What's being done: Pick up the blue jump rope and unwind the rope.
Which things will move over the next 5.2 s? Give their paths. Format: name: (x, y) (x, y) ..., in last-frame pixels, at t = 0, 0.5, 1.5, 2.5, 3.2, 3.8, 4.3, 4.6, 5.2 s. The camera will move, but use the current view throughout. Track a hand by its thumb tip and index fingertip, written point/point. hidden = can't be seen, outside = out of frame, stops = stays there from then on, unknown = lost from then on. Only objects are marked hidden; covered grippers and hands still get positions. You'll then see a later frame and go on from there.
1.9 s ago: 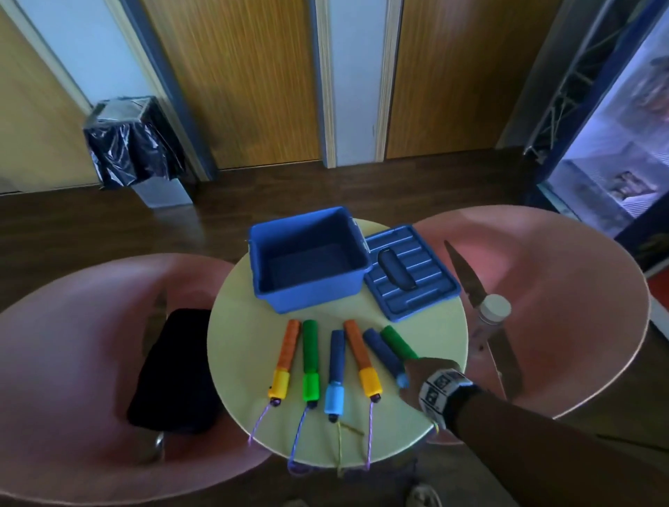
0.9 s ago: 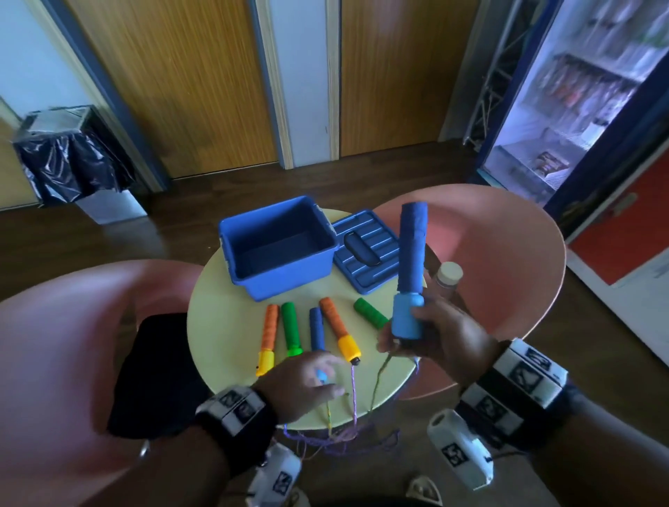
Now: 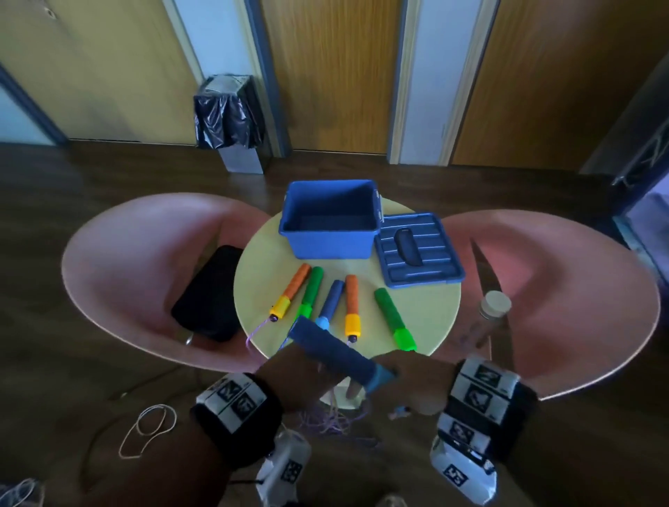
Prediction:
blue-handled jump rope with yellow cord: (340, 353) (479, 249) (480, 243) (544, 174) (419, 280) (416, 286) (381, 270) (388, 242) (385, 266)
left hand: (347, 362)/(339, 368) (310, 395)/(300, 418) (355, 373)/(352, 393) (374, 385)/(367, 399) (317, 311)/(333, 331) (354, 350)/(353, 371) (314, 331)/(323, 314) (335, 353)/(326, 332) (334, 327)/(339, 346)
right hand: (359, 404)/(351, 389) (462, 312)/(421, 287) (451, 300)/(447, 298) (463, 255)/(473, 233) (399, 346)/(398, 338) (391, 343)/(392, 341) (351, 338)/(351, 323) (354, 304)/(349, 296) (366, 313)/(362, 311)

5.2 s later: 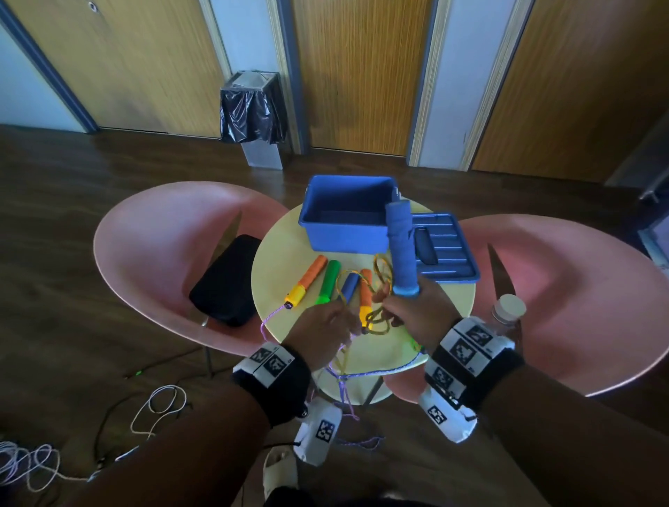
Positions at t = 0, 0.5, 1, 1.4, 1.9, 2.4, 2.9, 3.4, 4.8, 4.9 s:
blue-handled jump rope with yellow cord: (403, 257) (379, 263) (404, 279) (429, 277) (399, 266) (378, 321) (366, 333) (331, 307) (420, 282) (408, 298)
left hand: (350, 313)/(354, 332) (324, 272)/(337, 290) (352, 374)/(349, 355) (356, 367)/(356, 362) (352, 360)/(353, 369) (342, 337)/(345, 339) (358, 332)/(360, 323) (339, 310)/(322, 302) (377, 256)/(384, 279) (388, 241)/(389, 267)
right hand: (382, 300)/(379, 298) (354, 307)/(361, 298) (371, 315)/(380, 309) (392, 309)/(397, 303) (382, 303)/(391, 294) (409, 319)/(396, 310) (378, 339)/(370, 322) (391, 352)/(383, 306) (404, 308)/(396, 292) (383, 322)/(383, 312)

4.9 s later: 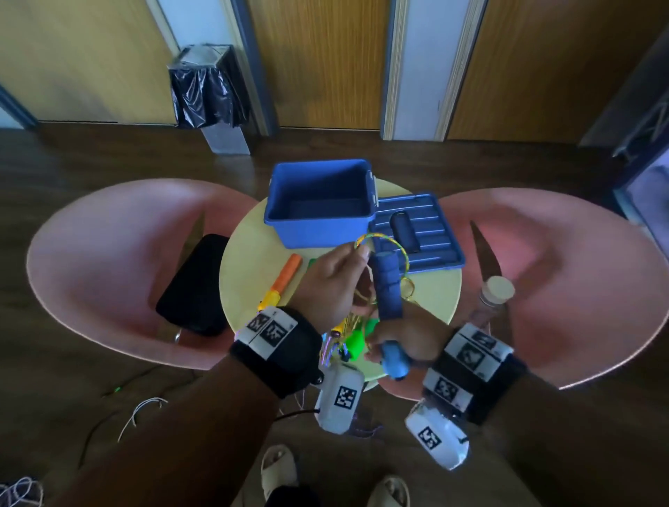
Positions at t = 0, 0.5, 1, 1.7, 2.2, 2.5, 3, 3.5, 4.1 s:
blue-handled jump rope with yellow cord: (390, 312) (412, 270) (490, 231) (442, 265) (389, 333) (408, 308) (437, 278) (399, 313) (421, 279)
left hand: (362, 247)/(366, 277) (376, 337)/(376, 315) (367, 320)/(362, 351) (377, 375)/(376, 364) (352, 281)/(362, 310) (309, 285)/(332, 306) (347, 340)/(348, 362) (330, 291)/(348, 299) (363, 337)/(333, 335)
right hand: (364, 340)/(362, 330) (371, 283)/(383, 285) (422, 246)/(435, 251) (396, 259)/(396, 272) (353, 354)/(347, 339) (367, 313)/(379, 323) (386, 282)/(387, 283) (360, 322)/(371, 330) (372, 286)/(391, 291)

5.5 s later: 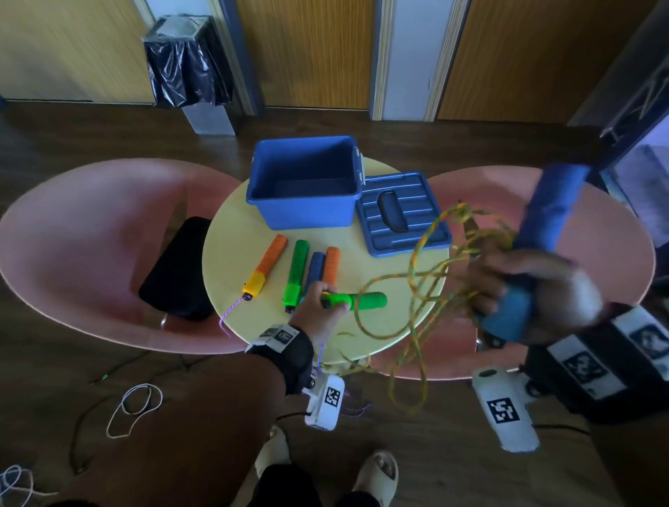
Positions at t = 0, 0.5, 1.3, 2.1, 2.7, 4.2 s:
blue-handled jump rope with yellow cord: (533, 256) (447, 392) (418, 336) (379, 360) (497, 260) (266, 405)
green-handled jump rope: (354, 301) (367, 289) (373, 305) stops
left hand: (351, 305)/(338, 296) (362, 309)/(346, 300) (313, 336)/(316, 326) (318, 402)/(314, 400) (325, 420)/(317, 433) (280, 395)/(270, 405)
right hand: (490, 264)/(500, 275) (430, 422)/(453, 424) (394, 354)/(408, 353) (370, 378)/(376, 376) (451, 240)/(457, 245) (331, 392)/(335, 389)

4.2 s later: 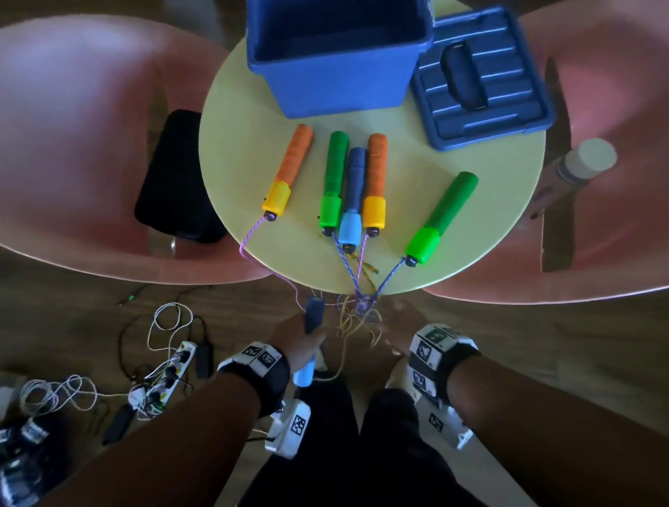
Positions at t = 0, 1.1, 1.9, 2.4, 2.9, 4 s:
blue-handled jump rope with yellow cord: (309, 341) (339, 320) (358, 313) (453, 319) (637, 193) (481, 360)
left hand: (324, 328)/(314, 340) (335, 333)/(333, 332) (345, 325)/(343, 324) (341, 319)/(342, 318) (451, 315)/(443, 321) (388, 216)/(410, 250)

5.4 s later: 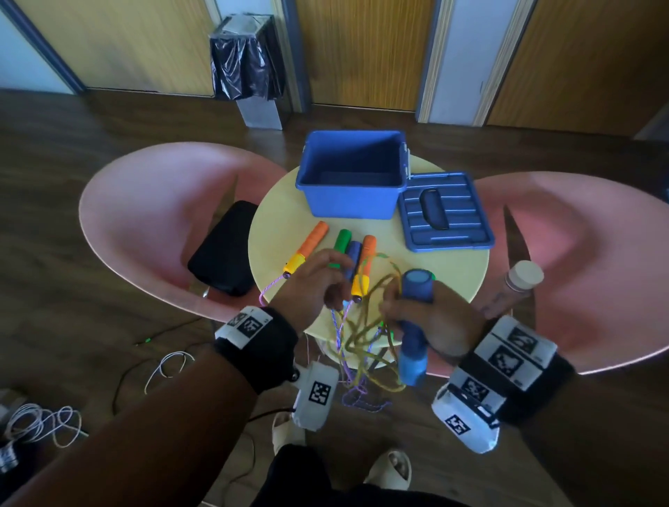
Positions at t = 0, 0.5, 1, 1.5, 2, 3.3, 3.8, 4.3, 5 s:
blue-handled jump rope with yellow cord: (415, 326) (462, 244) (549, 216) (453, 273) (356, 342) (584, 265) (556, 204) (524, 132) (540, 312)
green-handled jump rope: (405, 300) (405, 300) (405, 300) (405, 300) (405, 300) (402, 285) (406, 313) (403, 283) (403, 276)
left hand: (340, 277)/(352, 272) (360, 301)/(357, 291) (263, 329)/(261, 337) (248, 291)/(245, 312) (268, 223)/(275, 242) (389, 310)/(381, 305) (378, 341)/(381, 329) (407, 303)/(386, 293) (396, 287)/(383, 286)
right hand: (378, 312)/(389, 315) (427, 197)/(441, 209) (592, 145)/(585, 171) (412, 243)/(411, 248) (317, 339)/(334, 330) (550, 250)/(562, 247) unknown

